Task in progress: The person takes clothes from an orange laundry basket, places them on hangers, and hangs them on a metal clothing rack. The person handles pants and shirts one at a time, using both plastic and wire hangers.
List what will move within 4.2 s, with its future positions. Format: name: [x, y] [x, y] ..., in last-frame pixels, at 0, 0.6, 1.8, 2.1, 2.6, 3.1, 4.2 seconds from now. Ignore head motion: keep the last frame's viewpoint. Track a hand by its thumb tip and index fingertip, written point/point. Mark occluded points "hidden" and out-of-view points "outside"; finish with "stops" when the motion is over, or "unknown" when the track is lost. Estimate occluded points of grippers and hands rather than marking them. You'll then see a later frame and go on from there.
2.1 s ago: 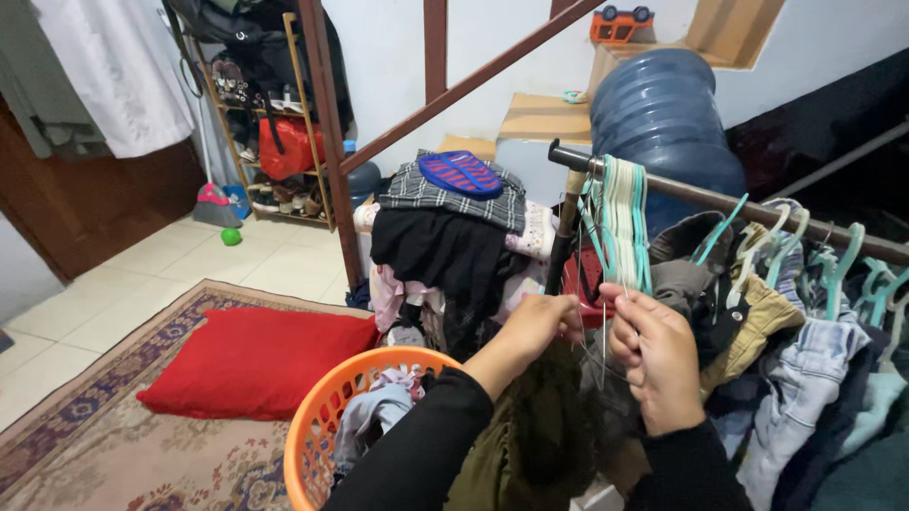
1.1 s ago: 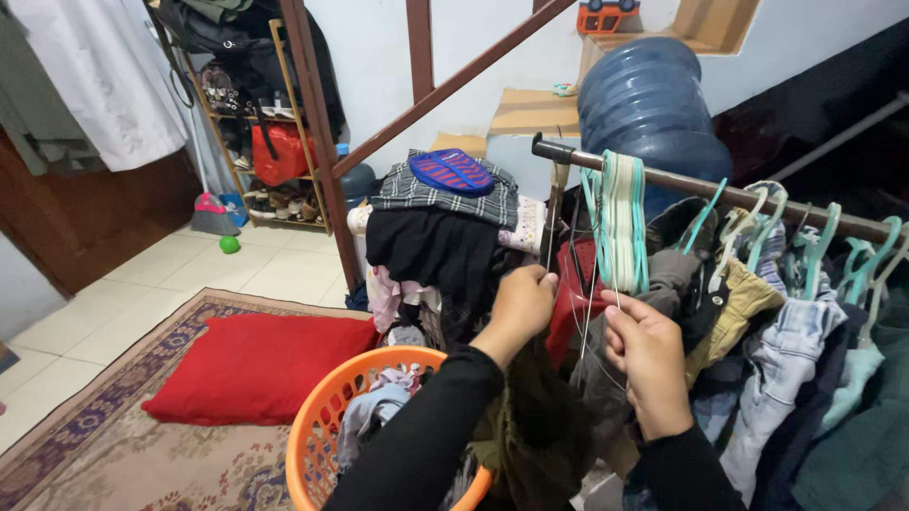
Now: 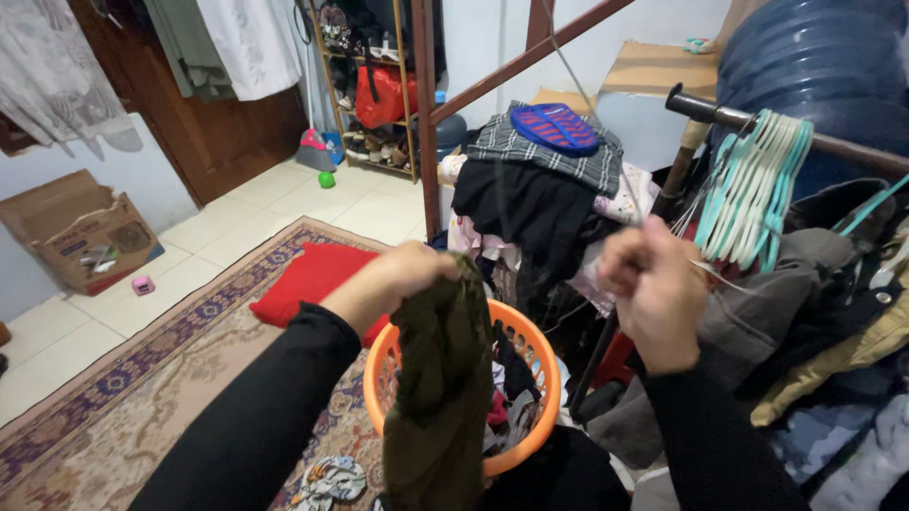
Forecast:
olive green pants: [438, 390] [484, 334] [590, 316] [581, 315] [619, 286] stops
thin wire hanger: [618, 177] [556, 269] [652, 188] [660, 192] [655, 165] stops
faded blue elastic-waist jeans: hidden hidden [414, 420] [414, 420] [414, 420] [415, 447] [445, 426]
orange laundry basket: [466, 386] [466, 386] [466, 386] [466, 386] [456, 405] [470, 417] [482, 424]
left hand: [455, 270]/[454, 280] [388, 167]/[384, 185] [482, 323]/[479, 339] [454, 339]/[455, 350] outside/[427, 486] outside/[437, 499] outside/[457, 497]
right hand: [655, 221]/[610, 272] [573, 275]/[580, 323] [659, 148]/[655, 144] [643, 164]/[668, 156] [487, 407]/[492, 408] [457, 498]/[453, 494] [468, 386]/[459, 371]

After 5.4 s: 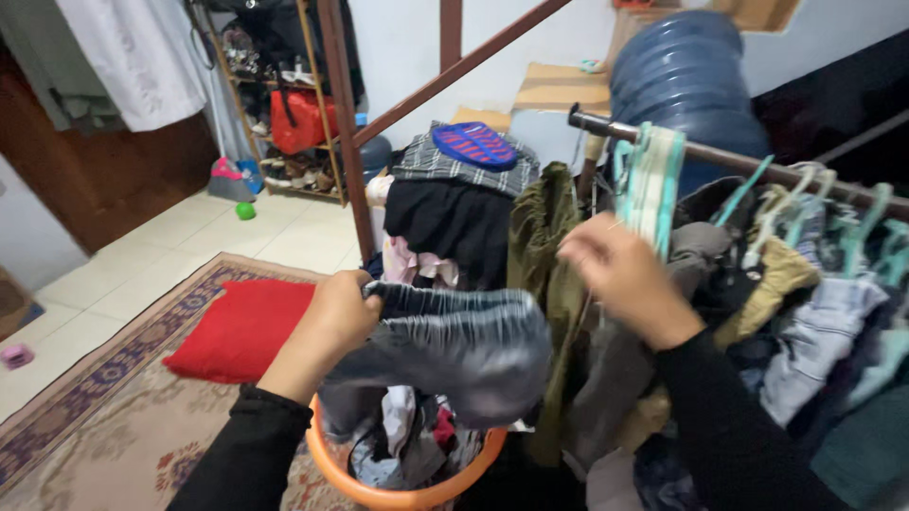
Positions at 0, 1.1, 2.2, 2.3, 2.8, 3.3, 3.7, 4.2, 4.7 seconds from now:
faded blue elastic-waist jeans: [447, 348] [439, 370] [385, 385] [383, 385] [481, 422] [570, 423] [658, 409] [834, 458] [806, 460]
teal and white plastic hanger pair: hidden [689, 208] [445, 336] [450, 344] [494, 351] [542, 361] [582, 346] [659, 373] [664, 382]
left hand: [380, 299]/[373, 290] [441, 274]/[421, 268] [399, 299]/[402, 282] [377, 303]/[382, 287] [419, 334]/[438, 325] [558, 393]/[514, 363] [605, 381]/[539, 342] [687, 427]/[612, 364] [688, 435]/[610, 367]
right hand: [573, 252]/[574, 249] [683, 179]/[680, 182] [468, 367]/[462, 382] [475, 379]/[477, 393] [506, 374]/[517, 386] [569, 376]/[568, 368] [880, 385]/[901, 370] outside outside

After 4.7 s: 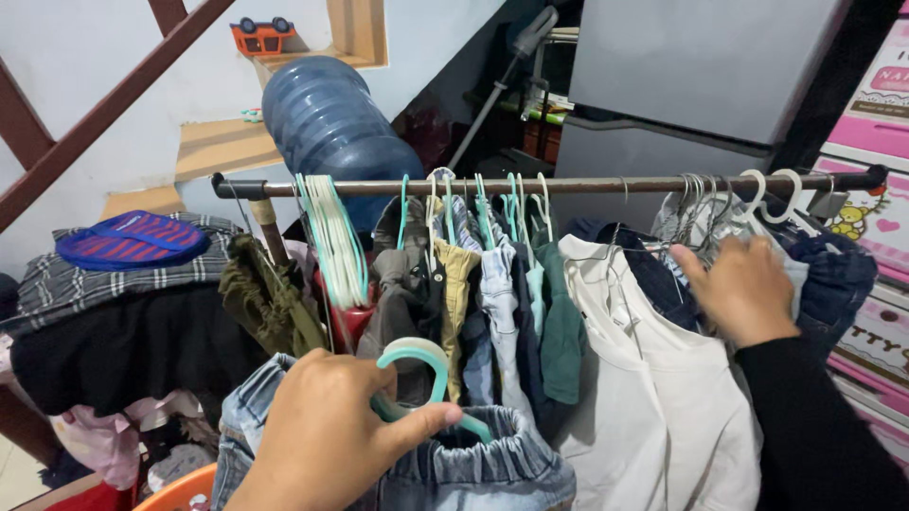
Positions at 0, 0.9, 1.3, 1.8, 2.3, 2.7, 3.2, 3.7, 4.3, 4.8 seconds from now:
faded blue elastic-waist jeans: [462, 468] [463, 473] [429, 478] [439, 480] [429, 482] [417, 482] [420, 490] [437, 479] [521, 422] [439, 339]
teal and white plastic hanger pair: [423, 386] [419, 395] [355, 406] [371, 411] [363, 407] [344, 413] [352, 416] [347, 391] [485, 312] [454, 207]
dark gray garment on teal hanger: [398, 291] [398, 291] [398, 291] [398, 291] [398, 291] [398, 291] [398, 291] [465, 321] [458, 258] hidden
khaki pants on white hanger: [453, 298] [453, 298] [453, 298] [453, 298] [453, 298] [487, 333] [557, 291] stops
light blue jeans on teal hanger: [501, 312] [501, 312] [501, 312] [494, 322] [557, 314] stops
navy shirt on teal hanger: [524, 319] [518, 328] [566, 317] [605, 337] stops
mint garment on teal hanger: [535, 298] [529, 298] [590, 232] [631, 302] stops
dark green shirt on white hanger: [560, 324] [547, 341] [633, 358] [601, 345] stops
light gray shirt on hanger: [746, 248] [712, 287] [712, 287] [712, 287] [712, 287] [712, 287] [712, 287] hidden hidden hidden
black printed garment on white hanger: [432, 298] [432, 298] [432, 298] [432, 298] [432, 298] [463, 305] [471, 342] [471, 342] [471, 342] hidden
blue patterned garment on hanger: [476, 355] [476, 355] [476, 355] [476, 355] [476, 355] [494, 391] [529, 475] hidden hidden hidden
left hand: [457, 420]/[378, 402] [451, 425]/[376, 408] [397, 433]/[324, 428] [411, 440]/[341, 429] [399, 435]/[328, 426] [383, 434]/[331, 415] [391, 439]/[331, 427] [394, 426]/[321, 421] [490, 337]/[463, 307] [390, 342]/[399, 348]
right hand: [679, 247]/[724, 241] [504, 232]/[539, 208] [610, 235]/[636, 235] [491, 231]/[510, 234] [458, 223]/[491, 216] [504, 219]/[516, 223] [449, 244]/[470, 253] [518, 242]/[532, 233] [540, 397]/[512, 331] [447, 246]/[443, 229]

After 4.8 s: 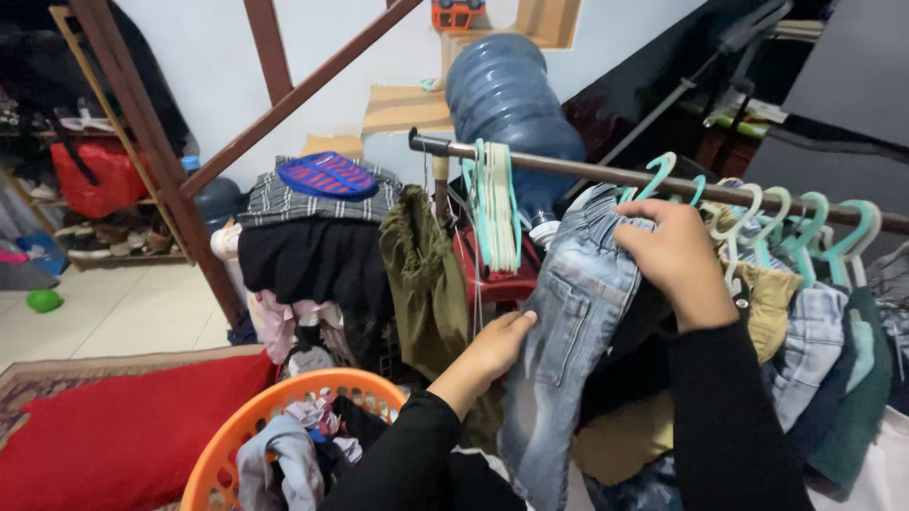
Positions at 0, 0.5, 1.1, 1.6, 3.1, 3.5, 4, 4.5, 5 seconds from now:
faded blue elastic-waist jeans: [575, 326] [564, 293] stops
teal and white plastic hanger pair: [646, 192] [591, 207] stops
black pants: [361, 423] [361, 423] [361, 423] [361, 423] [350, 473] outside outside outside [289, 487]
orange laundry basket: [301, 447] [301, 447] outside outside outside outside outside outside outside
pale blue garment: [281, 457] [281, 457] [281, 457] [281, 457] [281, 457] outside outside stops
left hand: [528, 316]/[531, 324] [426, 368]/[438, 374] outside outside outside outside outside outside outside
right hand: [623, 233]/[620, 213] [598, 258]/[606, 255] [396, 500]/[400, 501] outside [363, 480]/[393, 439] outside [348, 474]/[364, 486] [344, 489]/[346, 485] [346, 397]/[345, 411]

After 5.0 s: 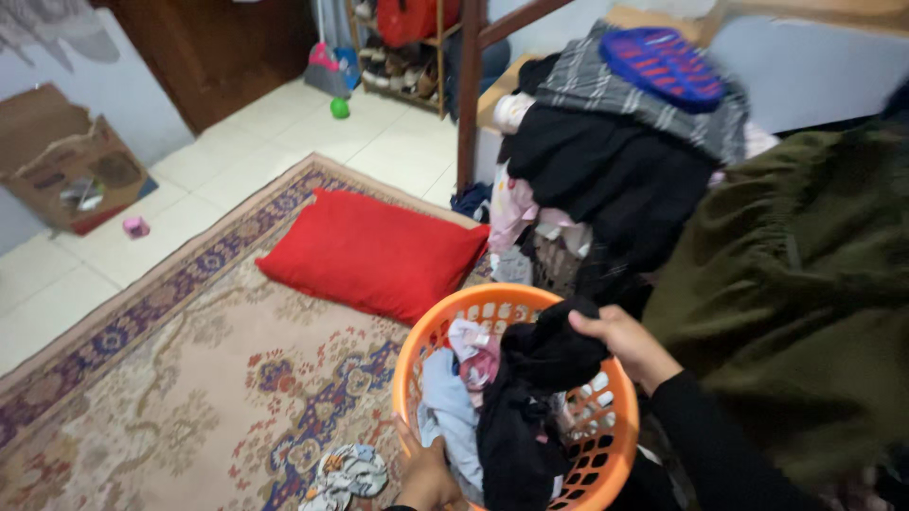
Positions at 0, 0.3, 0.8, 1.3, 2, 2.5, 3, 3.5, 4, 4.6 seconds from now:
black pants: [537, 383] [685, 354] [819, 349] [525, 325] [523, 374] [552, 379] [580, 389] [702, 456] outside [891, 510]
orange laundry basket: [516, 405] [518, 386] [563, 420] stops
left hand: [461, 505]/[439, 442] [453, 440]/[439, 408] [508, 388]/[519, 353] [378, 224]/[375, 203] [459, 262]/[434, 242] [507, 235]/[506, 239] [531, 241]/[525, 247] [673, 262]/[664, 267] outside/[897, 339] [887, 283]/[880, 302]
right hand: [575, 316]/[564, 326] [663, 220]/[623, 233] outside/[860, 10] [697, 325]/[714, 328] [844, 277]/[847, 279] [870, 288]/[869, 271] outside/[904, 258] outside outside outside

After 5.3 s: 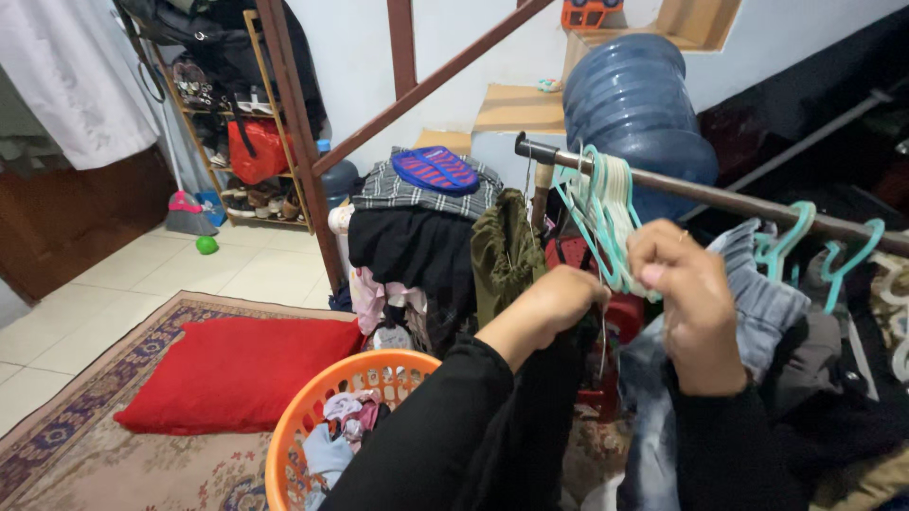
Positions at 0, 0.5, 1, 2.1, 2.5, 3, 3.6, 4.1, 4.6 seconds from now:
black pants: [540, 419] [540, 420] [401, 425] [326, 394] [329, 365] [364, 401] [395, 396] [567, 464] [740, 480]
thin wire hanger: [608, 291] [644, 306] [357, 319] [434, 254] [526, 391] [448, 321] [450, 307] [639, 403] [810, 376]
left hand: [604, 297]/[603, 311] [605, 283]/[596, 309] [348, 264]/[437, 315] [314, 244]/[318, 259] [260, 211]/[283, 192] [234, 347]/[259, 312] [287, 402]/[287, 369] [407, 357]/[418, 342] [634, 393]/[665, 419]
right hand: [651, 275]/[641, 278] [690, 421]/[686, 415] [691, 400]/[676, 387] [497, 270]/[474, 299] [478, 340]/[461, 358] [476, 324]/[477, 342] [490, 301]/[486, 280] [793, 421]/[678, 375] outside/[890, 381]

